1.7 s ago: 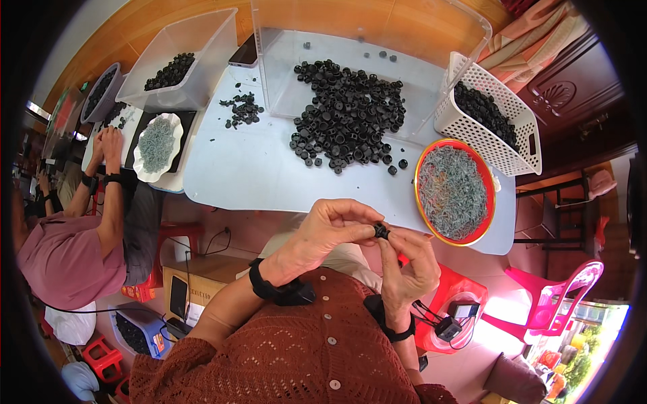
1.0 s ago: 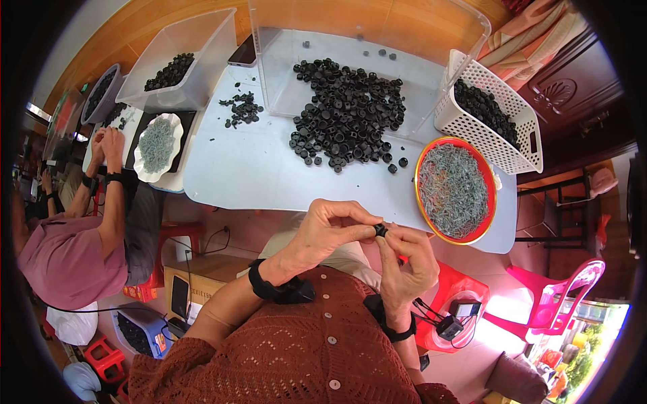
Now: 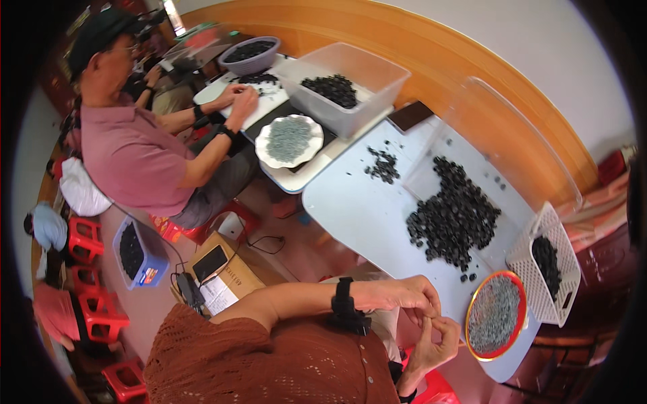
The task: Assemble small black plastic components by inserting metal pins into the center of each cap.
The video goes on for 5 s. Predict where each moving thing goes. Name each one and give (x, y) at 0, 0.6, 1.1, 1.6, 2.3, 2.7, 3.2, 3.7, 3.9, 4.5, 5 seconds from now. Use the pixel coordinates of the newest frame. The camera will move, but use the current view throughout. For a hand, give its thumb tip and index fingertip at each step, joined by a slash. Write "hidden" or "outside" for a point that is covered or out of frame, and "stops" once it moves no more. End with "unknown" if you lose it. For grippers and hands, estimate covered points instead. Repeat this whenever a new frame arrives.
black plastic cap: hidden hidden (419, 320) (418, 319) (425, 318) (428, 319) (429, 315) (431, 313) (431, 315) (447, 312) hidden
left hand: (434, 314)/(435, 315) (425, 320)/(432, 311) (419, 321)/(429, 313) (425, 313)/(427, 309) (423, 308)/(423, 319) (426, 309)/(427, 318) (428, 303)/(431, 314) (428, 302)/(432, 316) (428, 302)/(434, 316) (426, 290)/(432, 296) (409, 256)/(411, 254)
right hand: (426, 317)/(433, 322) (413, 324)/(424, 315) (412, 320)/(421, 315) (410, 322)/(422, 311) (414, 322)/(432, 307) (421, 321)/(436, 309) (426, 317)/(438, 307) (426, 315)/(439, 306) (424, 315)/(439, 306) (441, 314)/(456, 306) (560, 284)/(577, 272)

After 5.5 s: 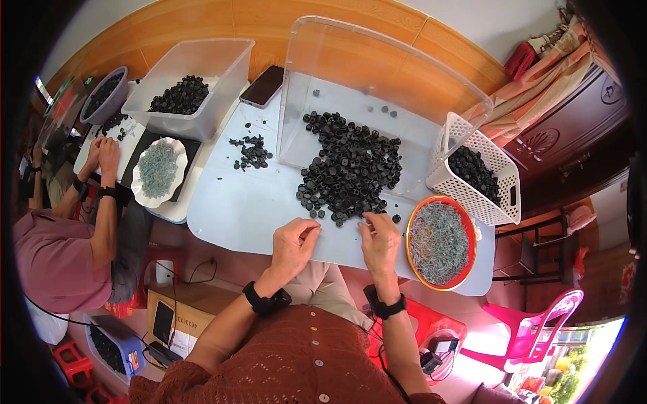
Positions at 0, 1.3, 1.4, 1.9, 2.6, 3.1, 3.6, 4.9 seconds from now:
black plastic disc: hidden (364, 255) (357, 256) (350, 260) (353, 262) (362, 266) (361, 268) (372, 268)
left hand: (317, 229)/(318, 227) (354, 250)/(364, 246) (350, 252)/(359, 248) (344, 256)/(352, 253) (345, 258)/(354, 253) (353, 265)/(360, 259) (357, 269)/(359, 262) (367, 263)/(366, 262)
right hand: (363, 226)/(366, 215) (361, 261)/(369, 251) (354, 262)/(363, 254) (430, 247)/(433, 244) (435, 246)/(437, 242) (373, 273)/(375, 267) (373, 277)/(372, 271) (370, 273)/(379, 264)

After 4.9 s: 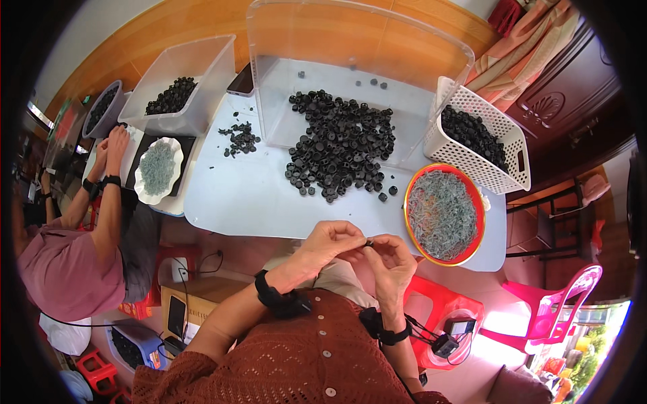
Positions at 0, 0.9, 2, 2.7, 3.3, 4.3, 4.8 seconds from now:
black plastic disc: (368, 243) (385, 245) hidden hidden hidden hidden hidden
black plastic cap: (382, 197) (358, 222) (362, 243) (364, 250) (365, 253) stops
left hand: (362, 239)/(363, 238) (353, 220)/(360, 215) unknown
right hand: (367, 249)/(375, 239) (380, 252)/(388, 241) (368, 250)/(373, 242) (367, 257)/(376, 252) (365, 263)/(375, 255) (365, 266)/(368, 261) (365, 264)/(367, 259)

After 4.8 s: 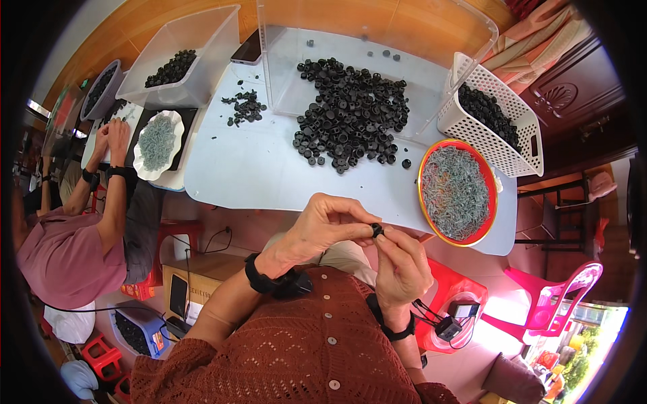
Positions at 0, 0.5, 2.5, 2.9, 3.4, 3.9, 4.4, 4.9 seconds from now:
black plastic cap: (377, 230) (375, 229) (378, 221) (425, 210) hidden hidden hidden hidden
black plastic cap: hidden hidden hidden hidden hidden (353, 165) (354, 165) (366, 193)
left hand: (369, 231)/(379, 222) (369, 230)/(378, 223) (374, 212)/(381, 205) (308, 169)/(306, 160) (308, 168)/(306, 160) (308, 169)/(306, 164) (310, 170)/(311, 167) (362, 193)/(369, 185)
right hand: (378, 240)/(381, 235) (379, 238)/(381, 233) (371, 225)/(381, 210) (416, 210)/(430, 202) (456, 144)/(466, 135) (352, 173)/(357, 160) (351, 168)/(355, 160) (361, 199)/(367, 188)

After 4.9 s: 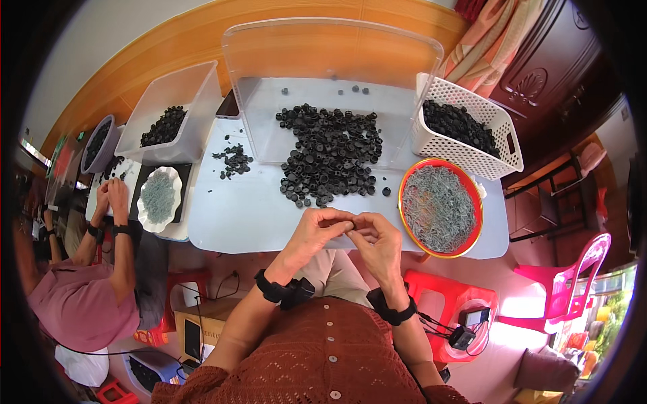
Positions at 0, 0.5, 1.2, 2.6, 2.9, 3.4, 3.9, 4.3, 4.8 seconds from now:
left hand: (349, 225)/(355, 217) (348, 227)/(352, 223) (358, 225)/(357, 218) (352, 223)/(353, 216) (346, 219)/(343, 215) (311, 241)/(305, 234) (267, 256)/(270, 256) (282, 213)/(286, 211) (293, 204)/(296, 202)
right hand: (349, 231)/(353, 221) (360, 235)/(364, 225) (376, 242)/(382, 234) (378, 260)/(379, 255) (368, 279)/(369, 275) (373, 293)/(374, 290) (381, 263)/(382, 261) (377, 233)/(380, 243) (387, 252)/(387, 254)

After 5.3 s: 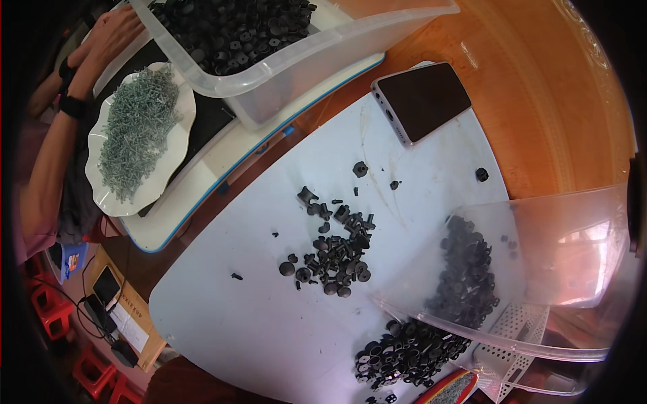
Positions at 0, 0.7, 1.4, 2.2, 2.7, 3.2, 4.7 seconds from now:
green fabric tote bag: hidden hidden (191, 364) (205, 362) (205, 365) (180, 361) (194, 221)
green lidded tumbler: hidden hidden hidden hidden hidden (200, 402) (292, 382)
left hand: (313, 233)/(317, 228) (261, 234)/(268, 223) (155, 345)/(155, 342) outside (184, 402)/(182, 399) (162, 373)/(165, 370) (206, 242)/(206, 243)
right hand: outside (386, 393)/(380, 397) (235, 400)/(238, 397) (204, 339)/(199, 324) (205, 359)/(195, 342) outside/(201, 403) outside

